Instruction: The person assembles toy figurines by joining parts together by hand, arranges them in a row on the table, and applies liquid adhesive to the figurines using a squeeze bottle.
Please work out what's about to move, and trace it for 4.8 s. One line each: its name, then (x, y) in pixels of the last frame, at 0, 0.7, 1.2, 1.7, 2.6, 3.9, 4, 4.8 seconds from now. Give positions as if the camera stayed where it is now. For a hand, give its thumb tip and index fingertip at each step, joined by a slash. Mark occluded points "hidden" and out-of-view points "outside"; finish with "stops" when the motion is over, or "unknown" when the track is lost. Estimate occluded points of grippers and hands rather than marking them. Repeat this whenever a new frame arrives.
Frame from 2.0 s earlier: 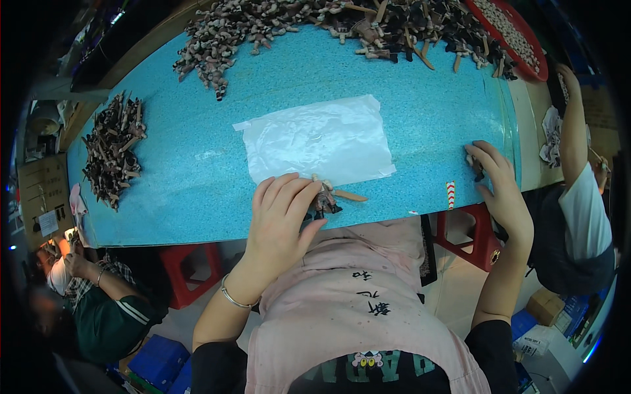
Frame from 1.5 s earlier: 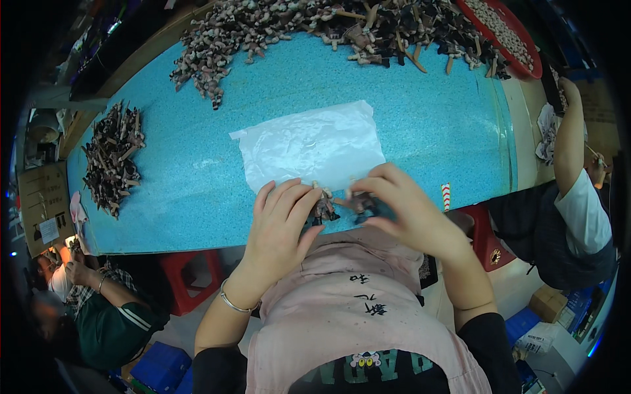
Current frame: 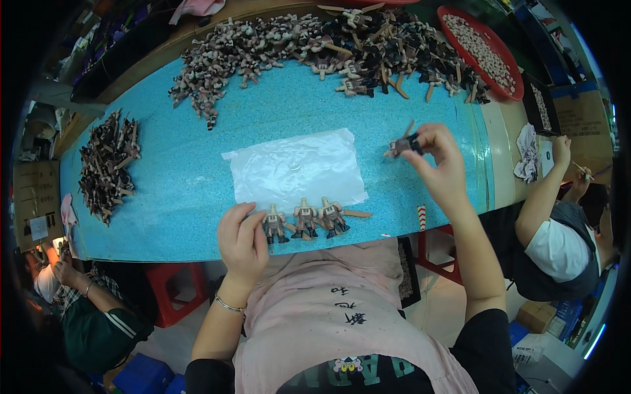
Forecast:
headless brown figurine with sword: (406, 146) (388, 191) (359, 209) stops
headless brown figurine with sword: (355, 87) (355, 87) (355, 87) (356, 111) (385, 206) (385, 203) (385, 203) (385, 210)
headless brown figurine with sword: hidden hidden hidden (359, 88) (359, 88) (412, 195) (412, 195) hidden
right hand: (404, 158)/(417, 145) (396, 209)/(377, 180) (374, 215)/(361, 186) (372, 122)/(359, 99) (393, 227)/(377, 195) (408, 210)/(411, 179) (411, 211)/(414, 178) (381, 243)/(375, 189)

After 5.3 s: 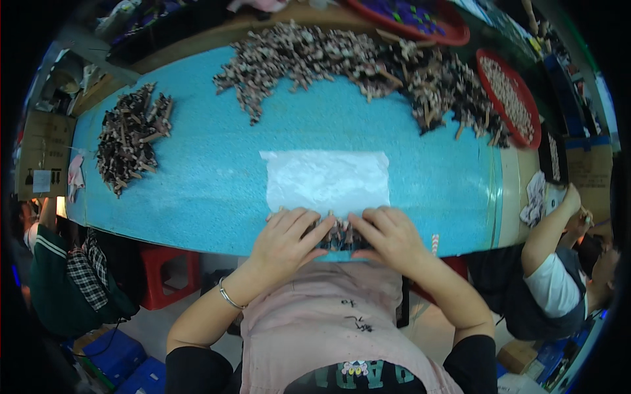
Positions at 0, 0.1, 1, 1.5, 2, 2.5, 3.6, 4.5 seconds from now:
headless brown figurine with sword: (321, 232) (319, 231) (299, 227) stops
headless brown figurine with sword: (393, 233) (391, 232) (366, 227) stops
white glue squeeze bottle: hidden outside outside (343, 1) (364, 207) (317, 254) (311, 248) (352, 257)
left hand: (324, 253)/(333, 217) (318, 249)/(327, 215) (260, 103)/(265, 98) (245, 100)/(248, 97) (229, 79)/(233, 76) (228, 74)/(235, 74) (227, 75)/(236, 74) (216, 78)/(225, 72)
right hand: (359, 256)/(354, 216) (352, 253)/(347, 214) (361, 17)/(365, 5) (338, 0)/(350, 3) (381, 204)/(390, 186) (333, 253)/(345, 242) (320, 247)/(326, 239) (358, 254)/(365, 249)

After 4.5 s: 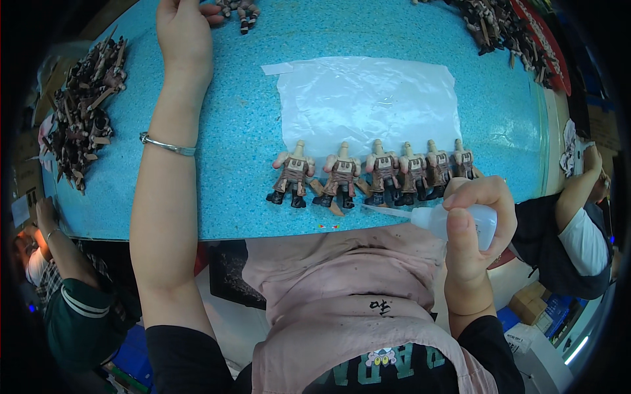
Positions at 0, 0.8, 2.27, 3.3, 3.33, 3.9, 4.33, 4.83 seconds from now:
white glue squeeze bottle: (458, 224) (457, 223) (492, 230) (507, 230) (507, 230) (531, 229) (524, 226) (526, 228)
right hand: (444, 212)/(453, 203) (437, 214)/(446, 204) (473, 220)/(483, 211) (493, 217)/(499, 212) (493, 217)/(500, 213) (526, 214)/(525, 213) (515, 208)/(517, 208) (517, 215)/(519, 213)

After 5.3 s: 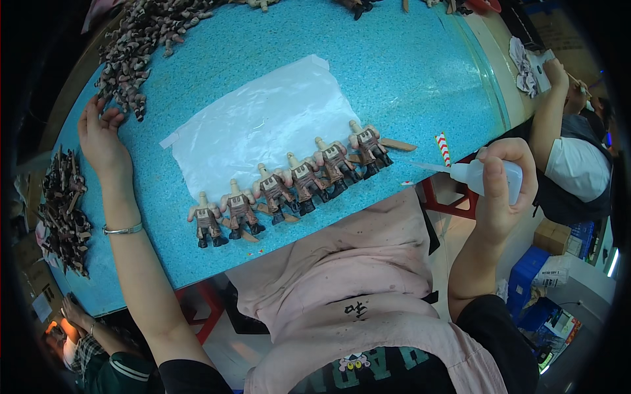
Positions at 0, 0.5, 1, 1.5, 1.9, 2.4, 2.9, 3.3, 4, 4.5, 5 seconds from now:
headless brown figurine with sword: (206, 220) (206, 220) (206, 220) (206, 220) (206, 220) (206, 220) (206, 220) (206, 220) (207, 226) (208, 285) (210, 287)
white glue squeeze bottle: (489, 179) (479, 180) (496, 84) outside outside outside outside hidden hidden hidden hidden
small striped figurine part: (137, 104) (137, 104) (137, 104) (137, 104) (137, 104) (197, 88) (288, 79) (280, 110) (299, 176) (227, 275) (226, 288)
left hand: (89, 105)/(96, 97) (90, 105)/(97, 97) (101, 102)/(108, 94) (118, 94)/(122, 90) (122, 92)/(129, 86) (122, 93)/(126, 87) (113, 115)/(116, 110) (217, 243)/(193, 201) (220, 247)/(196, 203) (231, 298)/(191, 252) (241, 297)/(198, 258)
right hand: (488, 157)/(487, 159) (470, 159)/(474, 161) (503, 71)/(487, 73) outside outside (166, 86)/(160, 67) (293, 95)/(287, 77) (288, 118)/(284, 107) (317, 148)/(285, 152) (250, 276)/(231, 263) (246, 289)/(227, 275)

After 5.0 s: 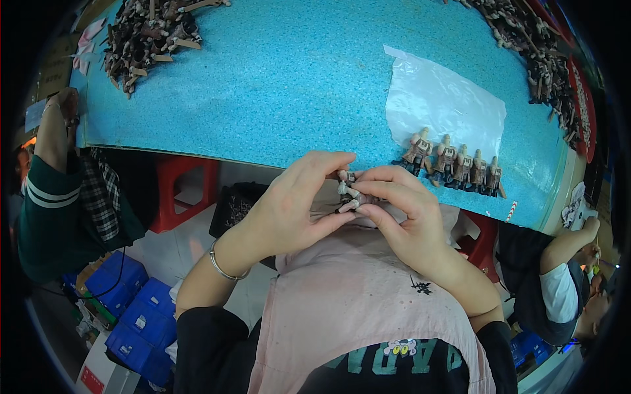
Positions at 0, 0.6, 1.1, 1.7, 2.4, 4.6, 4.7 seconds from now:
headless brown figurine with sword: (345, 189) (347, 200) (357, 189) (378, 229) (382, 211) (190, 54) (190, 54)
small striped figurine part: (352, 198) (350, 199) (348, 173) (363, 229) (373, 226) hidden hidden
left hand: (350, 213)/(355, 157) (339, 196)/(347, 181) (328, 193)/(323, 169) (365, 234)/(367, 214) (375, 258)/(387, 199) (245, 82)/(234, 51) (258, 87)/(249, 52)
right hand: (364, 209)/(360, 187) (360, 211)/(357, 191) (406, 192)/(398, 167) (386, 226)/(385, 231) (374, 236)/(392, 190) (481, 110)/(482, 96) (480, 112)/(481, 99)

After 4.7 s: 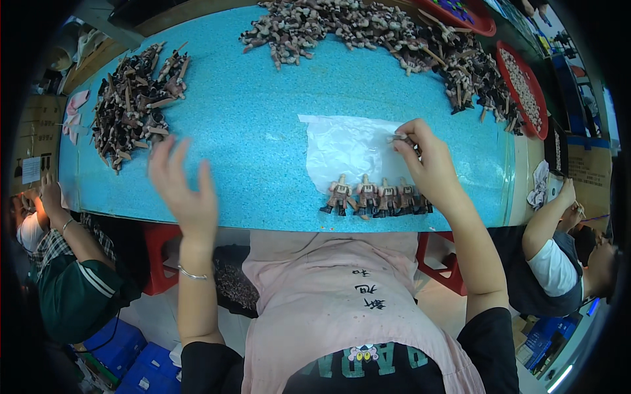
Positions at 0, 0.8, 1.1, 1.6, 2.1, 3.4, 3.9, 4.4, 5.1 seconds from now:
headless brown figurine with sword: (339, 195) (305, 206) (306, 225) (307, 226) (308, 229) (312, 240) (312, 244) (307, 235) (210, 211)
small striped figurine part: (405, 141) (379, 183) (318, 234) (314, 234) (316, 236) (304, 242) (314, 255) (310, 245) (220, 212)
left hand: (213, 167)/(201, 142) (303, 229)/(303, 186) (312, 248)/(304, 200) (310, 248)/(306, 204) (302, 234)/(305, 224) (314, 257)/(300, 224) (321, 275)/(322, 237) (315, 257)/(310, 227) (231, 220)/(216, 203)
right hand: (398, 143)/(398, 130) (384, 176)/(365, 172) (328, 240)/(319, 225) (323, 243)/(317, 226) (320, 245)/(315, 228) (317, 260)/(323, 247) (320, 259)/(319, 223) (322, 242)/(316, 210) (365, 26)/(364, 21)

